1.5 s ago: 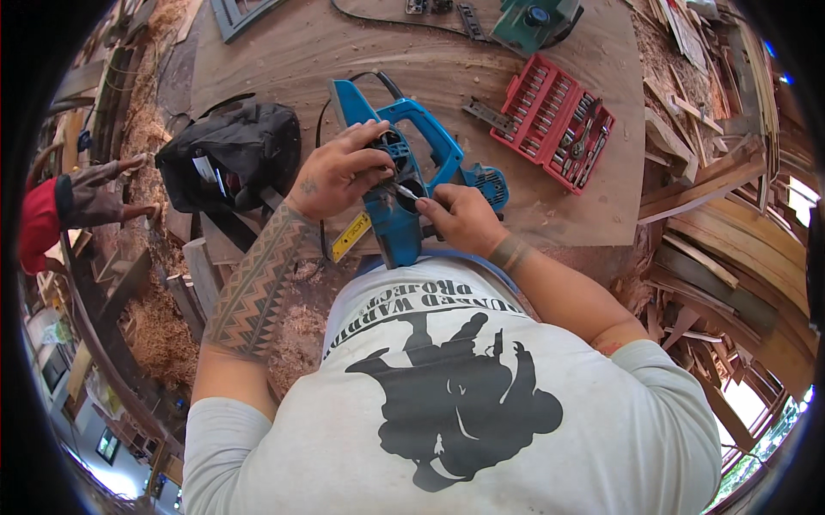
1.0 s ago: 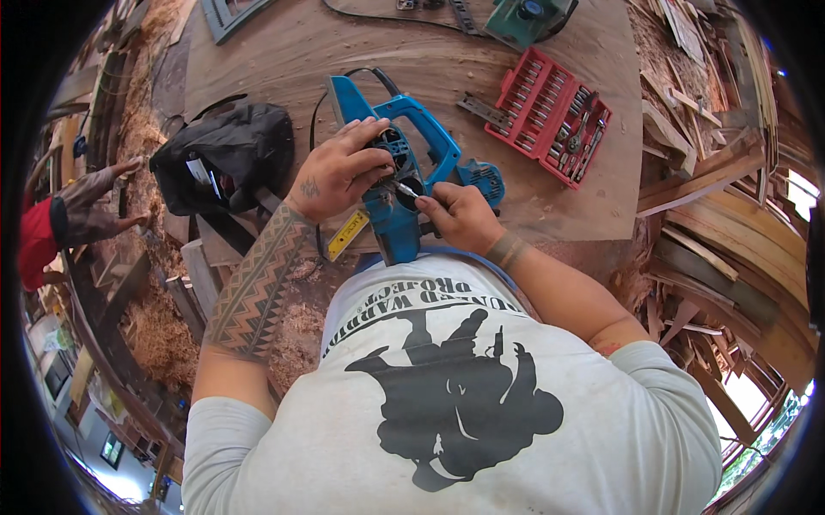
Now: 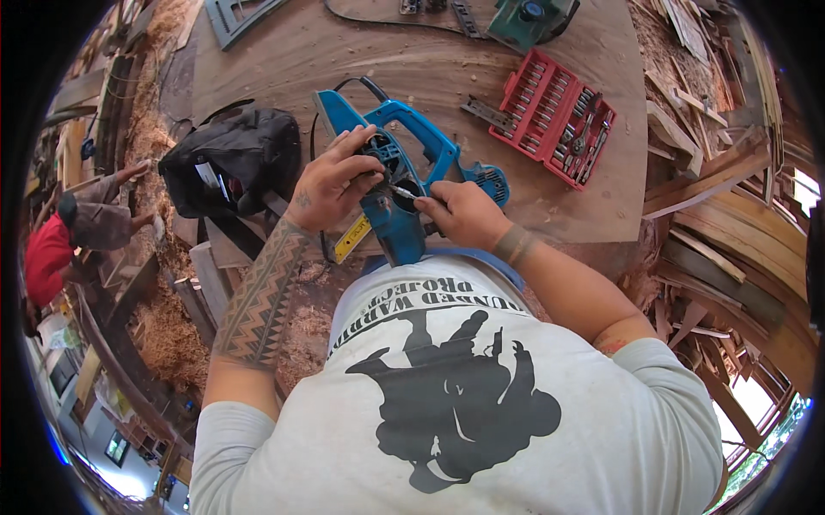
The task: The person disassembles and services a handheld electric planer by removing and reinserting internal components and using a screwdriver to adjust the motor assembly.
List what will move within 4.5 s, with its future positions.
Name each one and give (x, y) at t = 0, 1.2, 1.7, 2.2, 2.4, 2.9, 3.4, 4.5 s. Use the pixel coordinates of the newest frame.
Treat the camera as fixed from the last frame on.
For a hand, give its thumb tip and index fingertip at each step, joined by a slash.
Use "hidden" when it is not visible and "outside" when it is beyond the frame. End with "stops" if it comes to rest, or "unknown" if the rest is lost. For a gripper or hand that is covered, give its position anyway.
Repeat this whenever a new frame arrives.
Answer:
black-handled screwdriver: (416, 200) (451, 168) (501, 148) (503, 175) stops
left hand: (374, 178)/(375, 167) (369, 185)/(367, 171) (342, 166)/(347, 150) (355, 240)/(369, 227) (419, 350)/(424, 332) (474, 233)/(472, 210) (376, 187)/(365, 161) (365, 186)/(336, 153)
right hand: (418, 204)/(436, 211) (443, 170)/(456, 180) (501, 155)/(505, 149) (500, 159)/(506, 146) (500, 154)/(507, 140) (478, 168)/(448, 200) (485, 152)/(467, 150) (507, 168)/(505, 160)

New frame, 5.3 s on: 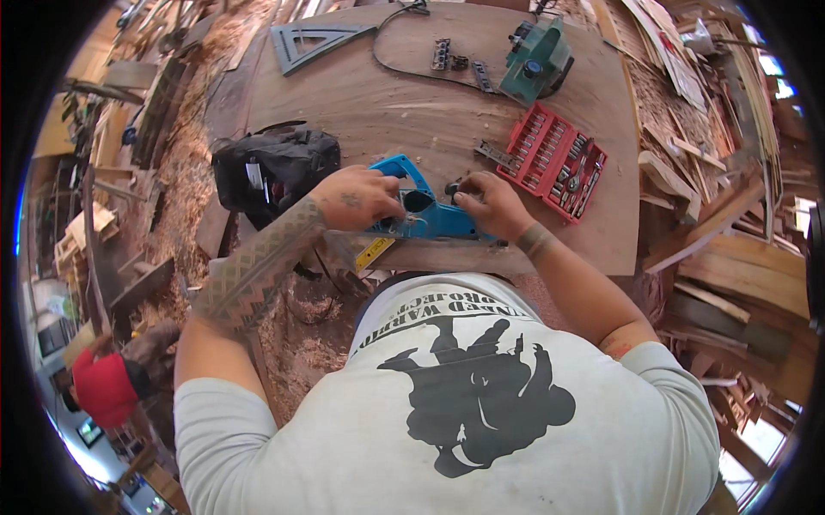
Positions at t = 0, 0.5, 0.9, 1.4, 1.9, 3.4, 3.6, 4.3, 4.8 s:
blue electric planer: (406, 206) (407, 209) (410, 213) (415, 214) (413, 214) (388, 208) stops
left hand: (382, 215)/(396, 211) (387, 217)/(403, 209) (393, 221)/(400, 211) (395, 222)/(407, 211) (393, 223)/(405, 211) (364, 218)/(382, 185) (350, 225)/(365, 192) (373, 232)/(372, 196) (373, 230)/(372, 196)
right hand: (458, 200)/(462, 188) (448, 187)/(455, 179) (444, 190)/(451, 187) (444, 190)/(451, 186) (443, 190)/(450, 184) (406, 209)/(432, 183) (400, 215)/(432, 181) stops

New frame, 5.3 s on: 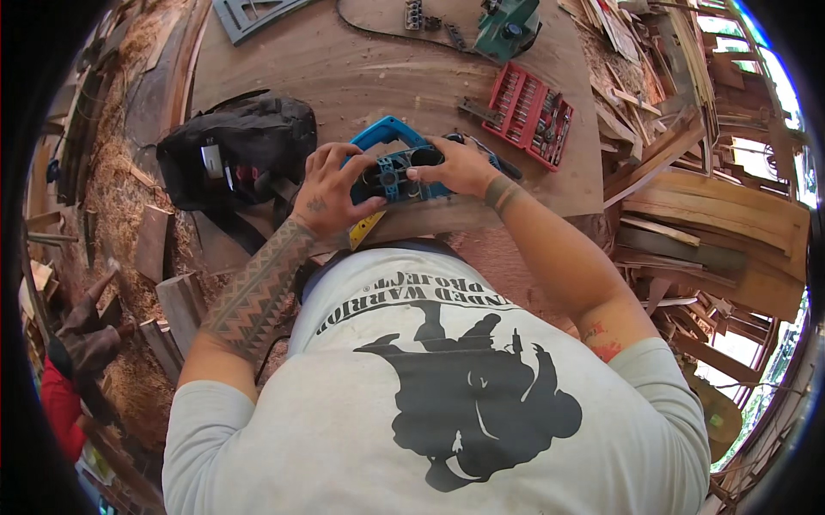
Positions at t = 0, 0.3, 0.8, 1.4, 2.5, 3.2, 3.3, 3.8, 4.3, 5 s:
left hand: (375, 200)/(369, 161) (376, 201)/(371, 161) (371, 202)/(367, 162) (371, 202)/(365, 162) (374, 205)/(368, 165) (395, 192)/(381, 162) (396, 195)/(382, 165) (399, 208)/(379, 174) (400, 210)/(374, 169) (404, 212)/(373, 177)
right hand: (412, 176)/(425, 143) (412, 174)/(421, 145) (413, 177)/(425, 145) (412, 177)/(427, 145) (409, 181)/(429, 144) (410, 184)/(416, 150) (410, 186)/(418, 153) (416, 191)/(414, 158) (412, 180)/(406, 171) (436, 140)/(453, 124)

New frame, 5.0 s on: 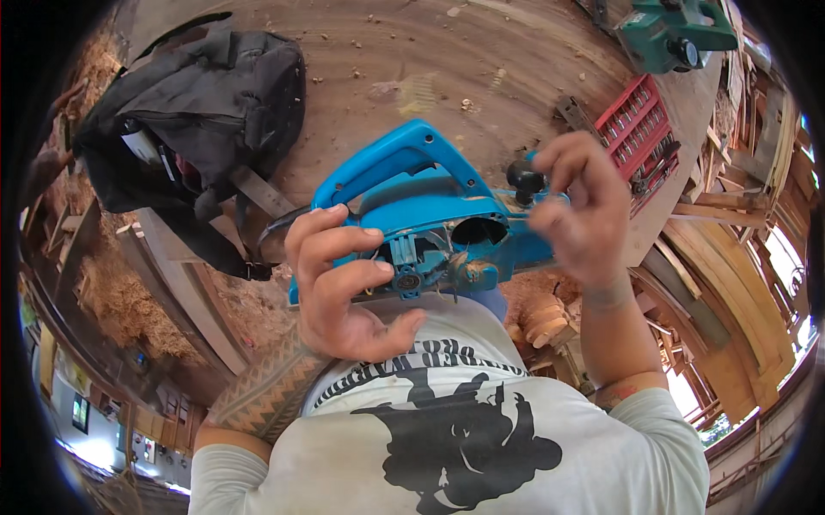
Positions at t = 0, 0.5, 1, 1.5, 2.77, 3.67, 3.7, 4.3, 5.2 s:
left hand: (419, 311)/(383, 268) (403, 315)/(374, 279) (403, 315)/(365, 290) (408, 326)/(362, 301) (419, 317)/(351, 291) (427, 301)/(372, 286) (429, 300)/(374, 286) (433, 316)/(382, 293) (429, 301)/(379, 301)
right hand: (512, 219)/(551, 186) (450, 291)/(467, 256) (463, 284)/(469, 260) (446, 291)/(467, 274) (454, 323)/(478, 302) (458, 299)/(480, 279) (457, 298)/(479, 277) (453, 286)/(480, 266) (444, 296)/(477, 267)

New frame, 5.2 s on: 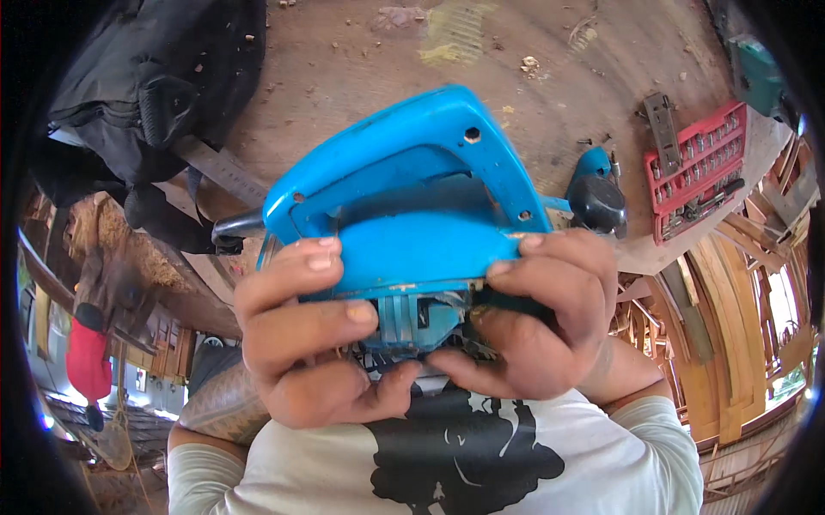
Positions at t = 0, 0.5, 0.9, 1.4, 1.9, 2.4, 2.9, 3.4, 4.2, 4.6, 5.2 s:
blue electric planer: (419, 234) (461, 282) (434, 312) (417, 300) (381, 320) (388, 299) (390, 302) (415, 285) (523, 164) (490, 269) (517, 310)
black-handled screwdriver: (616, 170) (616, 170) (616, 170) (619, 203) (669, 193) (675, 296) (579, 300) (533, 315) (622, 107) (611, 141) (670, 165)
left hand: (431, 358)/(363, 368) (403, 309)/(382, 301) (347, 345)/(305, 258) (326, 396)/(271, 266) (364, 411)/(295, 306) (391, 342)/(336, 252) (302, 362)/(305, 281) (376, 220)/(351, 201) (396, 271)/(348, 243) (365, 308)/(313, 287) (406, 318)/(373, 317)
right hand: (452, 343)/(504, 320) (680, 308)/(684, 275) (620, 171)/(630, 157) (612, 185)/(622, 170) (685, 161)/(691, 150) (708, 268)/(731, 247) (574, 346)/(568, 203) (482, 302)/(476, 203) (615, 126)/(570, 65) (568, 183)/(543, 113) (666, 121)/(647, 82)

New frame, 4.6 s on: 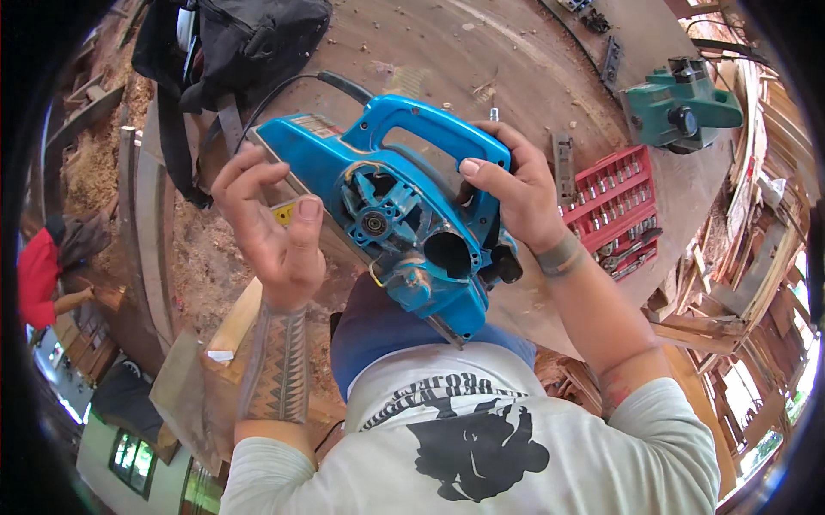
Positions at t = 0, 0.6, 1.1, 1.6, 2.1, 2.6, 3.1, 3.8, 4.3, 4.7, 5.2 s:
blue electric planer: (400, 206) (411, 211) (409, 205) (409, 202) (417, 192) (423, 179) (411, 178) (406, 180) (412, 170) (404, 175) (398, 176)
black-handled screwdriver: (498, 142) (559, 178) (647, 204) (584, 212) (534, 182) (528, 191) (524, 182) (521, 183) (523, 194) (527, 219) (519, 187)
left hand: (304, 198)/(281, 165) (328, 214)/(311, 180) (392, 262)/(392, 253) (370, 272)/(380, 253) (349, 277)/(311, 232) (392, 265)/(348, 198) (390, 276)/(347, 196) (393, 282)/(341, 200) (397, 275)/(348, 200) (388, 294)/(336, 205) (390, 271)/(344, 194)
right hand: (465, 165)/(459, 138) (548, 140)/(541, 126) (630, 234)/(583, 121) (525, 204)/(474, 200) (472, 202)/(462, 202) (470, 211)/(456, 206) (465, 215)/(456, 206) (464, 203)/(453, 207) (467, 224)/(456, 214) (463, 236)/(454, 218) (456, 213)/(447, 208)

